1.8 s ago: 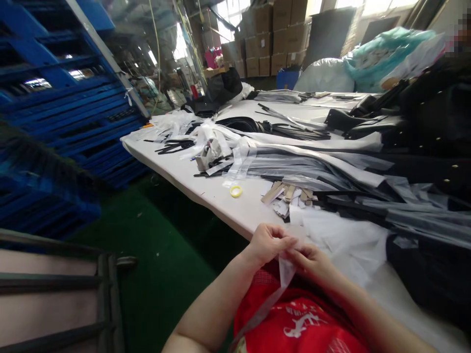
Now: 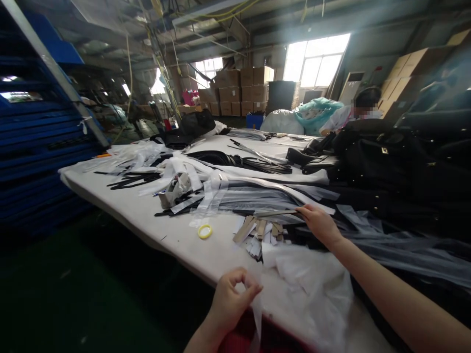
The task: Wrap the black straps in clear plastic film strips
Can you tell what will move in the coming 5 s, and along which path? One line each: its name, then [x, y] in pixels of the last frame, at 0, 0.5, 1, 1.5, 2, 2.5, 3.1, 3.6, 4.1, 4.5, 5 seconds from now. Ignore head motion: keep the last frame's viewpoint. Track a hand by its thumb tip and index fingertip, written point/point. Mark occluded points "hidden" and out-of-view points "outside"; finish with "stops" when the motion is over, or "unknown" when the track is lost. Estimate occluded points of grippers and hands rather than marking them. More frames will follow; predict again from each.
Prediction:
clear plastic film sleeve: [257, 312] [256, 334] outside [241, 351] [253, 348] [262, 328] outside outside [266, 333] [340, 292] outside
black strap: [293, 211] [307, 252] [328, 260] [334, 263] [313, 261] [306, 256] [296, 280] [292, 289] [290, 290] [348, 287] outside
left hand: [261, 284]/[250, 296] [272, 309]/[259, 317] [265, 333]/[251, 334] [264, 332]/[255, 331] [272, 324]/[271, 328] [270, 303]/[267, 324] [271, 304]/[264, 329] [278, 296]/[275, 322] [286, 291]/[285, 289] [279, 332]/[269, 325] [325, 233]/[320, 216]
right hand: [302, 215]/[295, 210] [283, 292]/[276, 287] [308, 263]/[296, 261] [315, 266]/[303, 267] [281, 297]/[272, 297] [282, 283]/[269, 277] [301, 264]/[285, 257] [309, 256]/[291, 254] [296, 276]/[277, 268] [456, 243]/[420, 237] unknown

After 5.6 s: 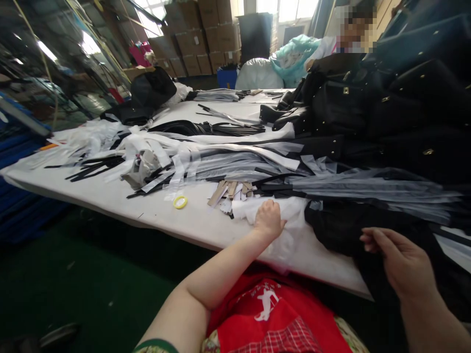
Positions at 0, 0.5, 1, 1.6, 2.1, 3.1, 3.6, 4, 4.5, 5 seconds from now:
clear plastic film sleeve: hidden [279, 256] [263, 263] [254, 266] [222, 263] [233, 267] [211, 259] [208, 259] [213, 256] [220, 259]
black strap: hidden hidden hidden hidden hidden hidden hidden hidden [294, 170] [242, 161]
left hand: [287, 220]/[280, 211] [286, 221]/[284, 222] [288, 227]/[287, 228] [283, 223]/[284, 232] [221, 276]/[220, 276] [238, 238]/[238, 238] [212, 240]/[208, 251] [211, 243]/[208, 253] [218, 243]/[216, 251] [218, 242]/[214, 248]
right hand: [368, 232]/[364, 231] [350, 241]/[344, 240] [318, 246]/[312, 247] [302, 241]/[294, 243] [271, 209]/[268, 211] [229, 245]/[235, 259] [267, 171]/[267, 170] [297, 188]/[298, 191] [303, 180]/[300, 178] [230, 187]/[215, 181]

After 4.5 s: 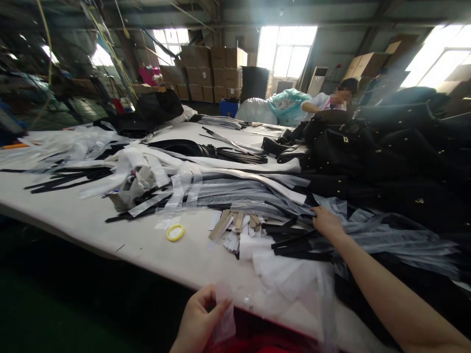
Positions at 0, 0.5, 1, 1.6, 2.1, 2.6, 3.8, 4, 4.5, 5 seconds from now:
clear plastic film sleeve: [224, 319] [243, 329] [261, 352] outside outside [236, 350] [251, 349] outside [270, 299] [277, 282]
black strap: [303, 205] [272, 199] [268, 227] [295, 228] [305, 240] [316, 257] [275, 263] [291, 245] [309, 247] [303, 245]
left hand: [232, 299]/[226, 309] [240, 301]/[233, 310] [267, 313]/[261, 324] [290, 333]/[276, 329] [276, 344]/[263, 342] [249, 334]/[236, 335] [257, 298]/[263, 305] [256, 291]/[259, 313] [268, 281]/[270, 302] [276, 264]/[278, 282]
right hand: [314, 217]/[310, 214] [257, 227]/[242, 218] [268, 244]/[264, 221] [288, 226]/[295, 199] [256, 295]/[244, 291] [314, 252]/[300, 247] [263, 283]/[251, 274] [285, 255]/[271, 243] [283, 262]/[268, 253] [289, 262]/[267, 248]

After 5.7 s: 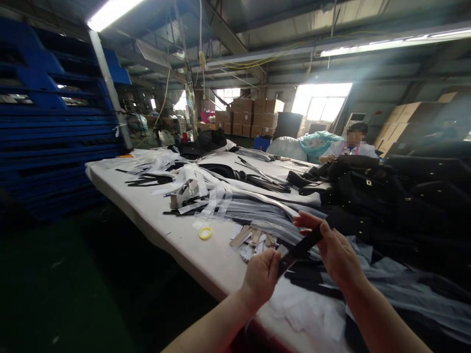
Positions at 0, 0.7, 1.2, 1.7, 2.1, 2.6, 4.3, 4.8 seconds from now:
clear plastic film sleeve: [254, 312] [289, 280] [395, 255] [416, 295] hidden hidden hidden hidden
black strap: [300, 249] [310, 257] [424, 253] [429, 298] hidden hidden hidden hidden
bundle of film-wrapped black straps: [394, 284] [394, 284] [394, 284] [394, 284] [411, 273] [405, 279] [430, 272] [457, 296]
left hand: [278, 251]/[275, 270] [291, 257]/[293, 271] [303, 272]/[293, 274] [345, 300]/[338, 262] [338, 284]/[334, 256] [341, 280]/[344, 278] [374, 277]/[369, 272] [377, 295]/[379, 296]
right hand: [320, 223]/[300, 214] [294, 256]/[284, 253] outside outside [456, 332]/[423, 277] [450, 329]/[433, 313] [447, 310]/[430, 297] [430, 297]/[440, 318]

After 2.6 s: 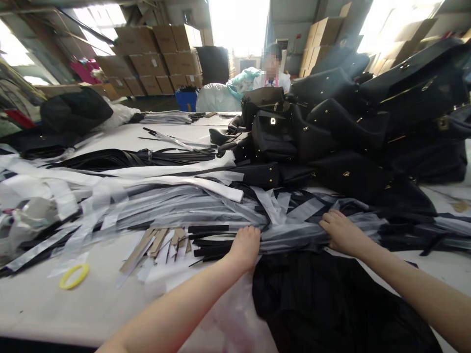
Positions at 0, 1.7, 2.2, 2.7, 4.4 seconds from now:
bundle of film-wrapped black straps: [291, 235] [300, 224] [313, 246] [311, 252] [291, 174]
crumpled clear film strips: [283, 207] [283, 207] [283, 207] [296, 204] hidden
left hand: [254, 244]/[258, 239] [273, 235]/[273, 228] [276, 252]/[280, 249] [281, 257]/[279, 259] [244, 167]/[250, 149]
right hand: [331, 238]/[322, 230] [328, 227]/[320, 220] [317, 227]/[324, 237] [283, 204]/[286, 207] [289, 197]/[291, 188]

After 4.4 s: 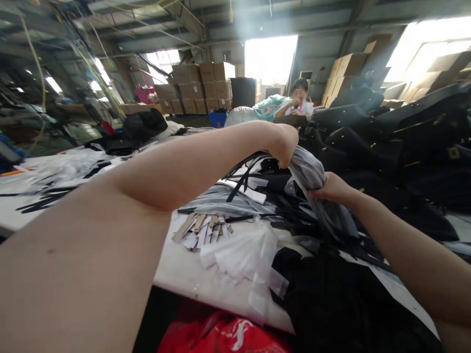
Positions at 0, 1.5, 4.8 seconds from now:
bundle of film-wrapped black straps: [309, 175] [201, 127] [207, 150]
left hand: [280, 166]/[283, 156] [147, 113]/[156, 107] [179, 236]/[175, 226]
right hand: [307, 194]/[309, 189] [231, 137]/[230, 135] [307, 244]/[307, 244]

